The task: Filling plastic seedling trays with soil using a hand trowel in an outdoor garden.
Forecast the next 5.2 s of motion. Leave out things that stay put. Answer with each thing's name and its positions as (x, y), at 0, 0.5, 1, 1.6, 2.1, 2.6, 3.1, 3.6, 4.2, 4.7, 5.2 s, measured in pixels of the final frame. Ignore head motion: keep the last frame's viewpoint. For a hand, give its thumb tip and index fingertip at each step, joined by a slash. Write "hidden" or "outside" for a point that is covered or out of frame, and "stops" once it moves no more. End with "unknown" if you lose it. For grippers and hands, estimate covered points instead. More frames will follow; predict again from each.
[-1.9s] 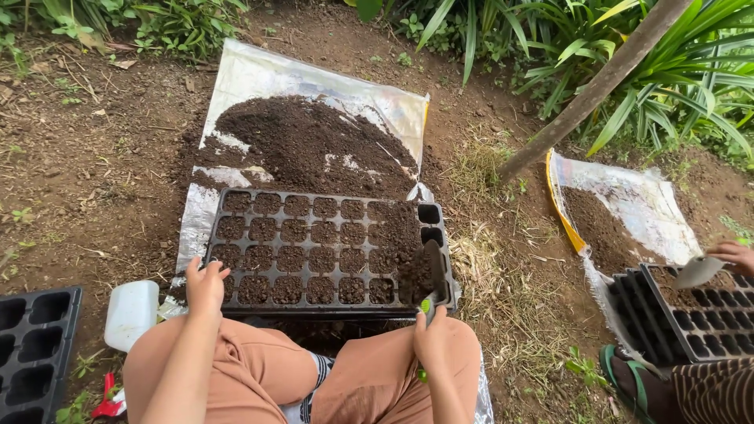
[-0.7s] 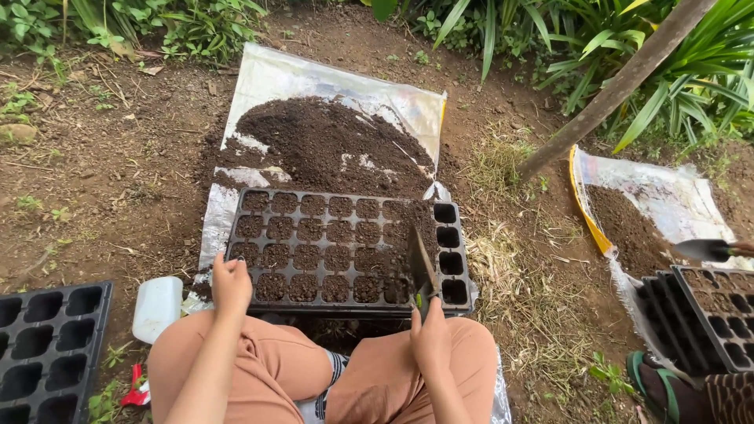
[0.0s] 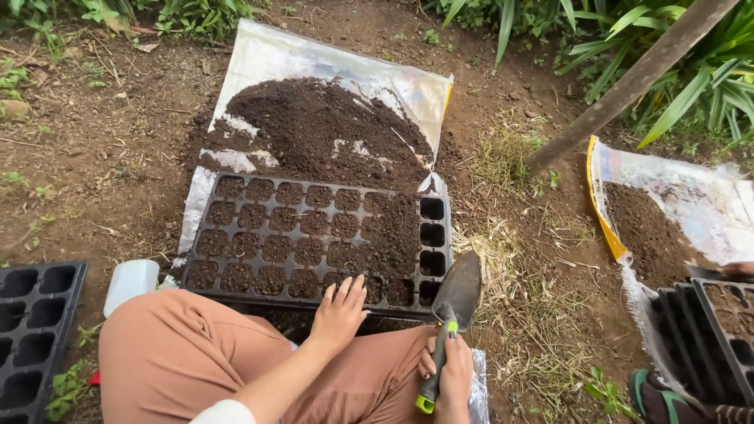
hand trowel with green and grey handle: (452, 320) (441, 305) (411, 249) (378, 223) (413, 226) (364, 258) (409, 252) (403, 257) (377, 276) (429, 277) (382, 304)
left hand: (366, 311)/(361, 285) (381, 304)/(366, 269) (215, 262)/(193, 223) (153, 239)/(146, 229) (153, 238)/(150, 233) (152, 240)/(146, 233) (150, 239)/(145, 233) (154, 239)/(152, 233) (145, 240)/(146, 234) stops
right hand: (450, 338)/(442, 334) (436, 329)/(433, 316) (405, 276)/(405, 267) (383, 248)/(389, 223) (417, 241)/(423, 226) (378, 280)/(379, 254) (418, 272)/(423, 254) (409, 277)/(416, 257) (389, 303)/(393, 278) (433, 304)/(439, 280) (383, 337)/(396, 312)

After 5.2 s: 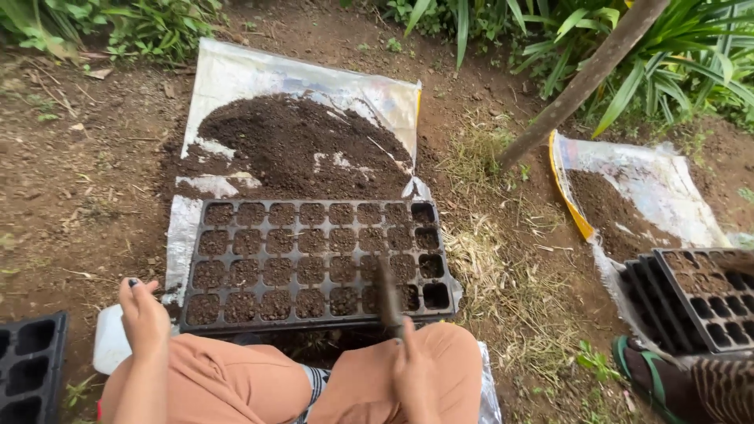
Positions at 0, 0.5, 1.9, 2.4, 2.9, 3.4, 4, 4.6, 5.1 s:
hand trowel with green and grey handle: (392, 316) (369, 297) (429, 288) (379, 200) (306, 190) (308, 166) (313, 146) (378, 176) (425, 244)
left hand: (134, 287)/(128, 278) (131, 288)/(147, 283) (129, 285)/(141, 280) (157, 247)/(139, 239) (186, 252)/(157, 242) (180, 240)/(150, 230) (188, 233)/(161, 225) (180, 220)/(159, 209) (174, 219)/(156, 214)
right hand: (399, 349)/(407, 321) (385, 321)/(384, 293) (437, 314)/(440, 291) (390, 207)/(376, 215) (317, 181)/(321, 191) (320, 161)/(323, 171) (317, 150)/(327, 155) (392, 188)/(391, 193) (428, 262)/(439, 262)

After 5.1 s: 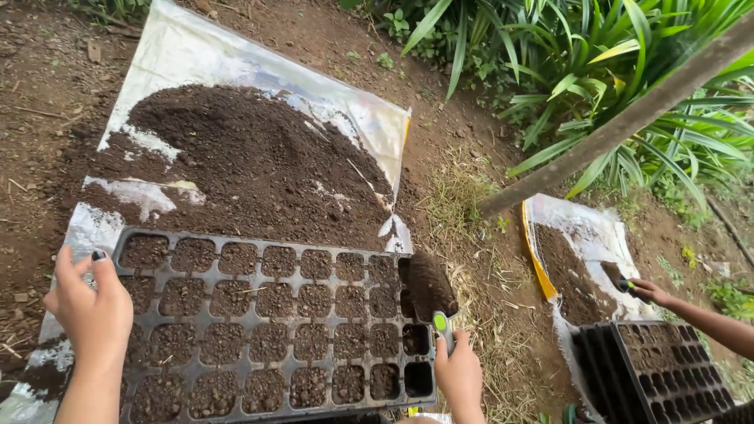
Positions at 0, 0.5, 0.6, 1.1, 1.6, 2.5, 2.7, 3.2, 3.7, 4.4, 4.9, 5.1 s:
hand trowel with green and grey handle: (438, 316) (442, 329) (443, 338) (444, 386) (452, 391) (460, 369) (465, 396) (424, 300) (340, 226) (323, 205) (339, 162) (339, 166)
left hand: (100, 265)/(69, 250) (97, 268)/(62, 252) (98, 267)/(62, 251) (97, 270)/(64, 250) (94, 271)/(59, 252) (85, 280)/(51, 269) (88, 285)/(58, 273) (85, 289)/(65, 274) (97, 271)/(63, 252) (107, 263)/(67, 243) (109, 259)/(70, 242) (112, 256)/(75, 236)
right hand: (443, 342)/(453, 339) (446, 354)/(450, 362) (447, 366)/(454, 364) (445, 418)/(460, 408) outside/(465, 414) (473, 393)/(470, 368) (480, 422)/(478, 395) (430, 332)/(440, 308) (350, 218)/(359, 239) (330, 198)/(341, 218) (345, 176)/(345, 181) (339, 178)/(347, 180)

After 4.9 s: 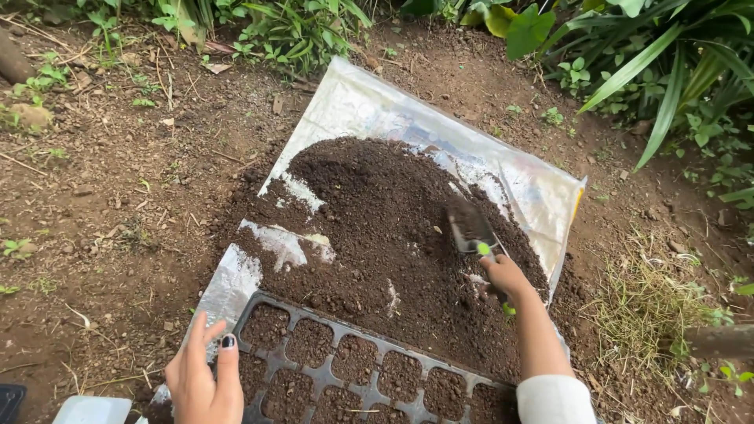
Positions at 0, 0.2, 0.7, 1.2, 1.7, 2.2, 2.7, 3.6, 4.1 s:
hand trowel with green and grey handle: (479, 244) (477, 245) (416, 244) (426, 250) outside outside outside outside outside
left hand: (229, 349)/(204, 319) (232, 348)/(208, 316) (247, 352)/(218, 318) (241, 349)/(212, 318) (225, 362)/(204, 334) (220, 423)/(197, 393) outside outside outside
right hand: (484, 263)/(481, 266) (475, 260)/(483, 263) (417, 260)/(425, 259) (432, 269)/(426, 274) outside outside outside outside outside

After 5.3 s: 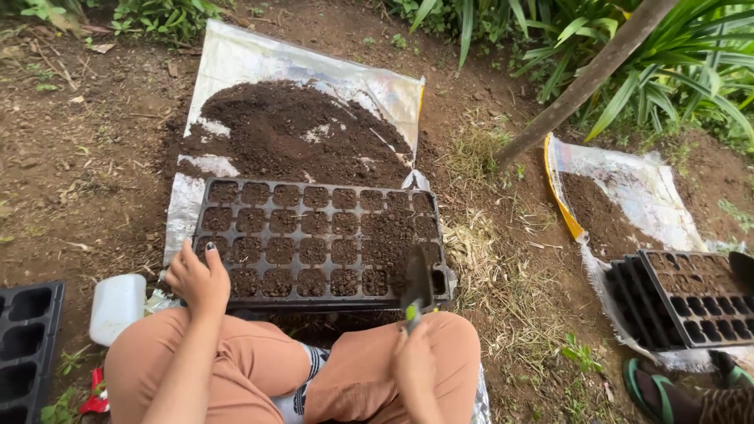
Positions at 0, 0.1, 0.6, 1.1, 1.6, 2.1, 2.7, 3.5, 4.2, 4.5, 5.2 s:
hand trowel with green and grey handle: (412, 306) (406, 304) (441, 255) (372, 267) (416, 241) (323, 253) (294, 256) (292, 283) (303, 181) (284, 256) (345, 313)
left hand: (212, 252)/(189, 240) (214, 251)/(191, 238) (208, 247)/(187, 242) (193, 249)/(183, 251) (166, 258)/(172, 273) (155, 262)/(164, 276) (160, 263)/(198, 267) (169, 263)/(207, 273) (154, 271)/(190, 264) (144, 282)/(172, 273) (149, 281)/(170, 271)
right hand: (404, 333)/(417, 327) (393, 329)/(406, 332) (432, 276)/(445, 274) (372, 292)/(381, 285) (412, 262)/(424, 260) (326, 279)/(334, 279) (292, 282)/(301, 282) (318, 284)/(298, 267) (321, 187)/(309, 173) (316, 252)/(282, 245) (357, 318)/(341, 304)

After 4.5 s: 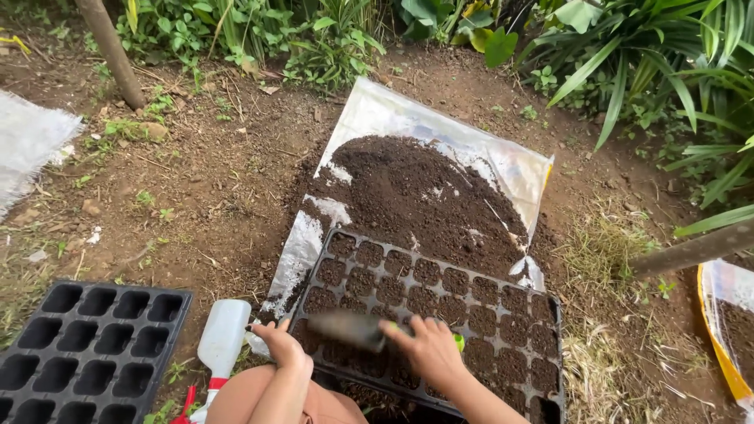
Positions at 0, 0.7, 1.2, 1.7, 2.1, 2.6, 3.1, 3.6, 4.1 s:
hand trowel with green and grey handle: (381, 333) (432, 422) (439, 404) (482, 253) (479, 416) (515, 266) (517, 411) (532, 277) (560, 400)
left hand: (251, 330)/(272, 320) (253, 327)/(270, 316) (252, 324)/(271, 313) (250, 321)/(269, 314) (255, 316)/(282, 301) (258, 314)/(285, 303) (254, 315)/(274, 306) (253, 306)/(281, 298) (250, 311)/(259, 312)
right hand: (414, 338)/(381, 321) outside/(430, 409) (456, 410)/(437, 392) (487, 260)/(484, 244) outside/(479, 408) (523, 271)/(520, 256) (545, 423)/(516, 399) (544, 292)/(544, 276) (579, 409)/(576, 392)

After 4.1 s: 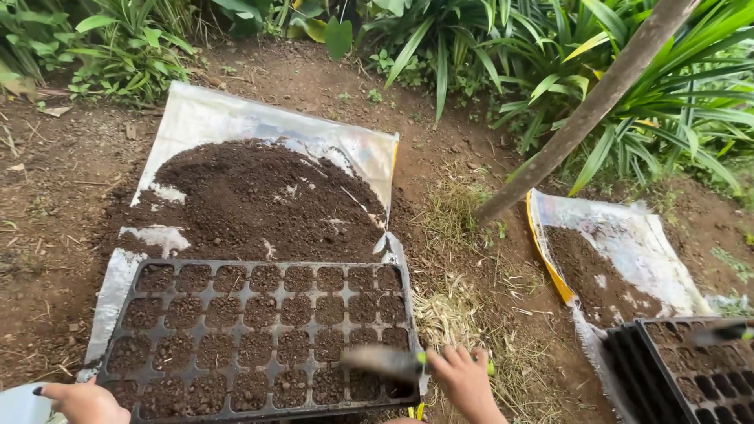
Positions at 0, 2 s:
hand trowel with green and grey handle: (416, 363) (315, 233)
left hand: (34, 396)/(66, 387) (71, 389)/(94, 389)
right hand: (434, 364)/(427, 351) (328, 236)/(323, 244)

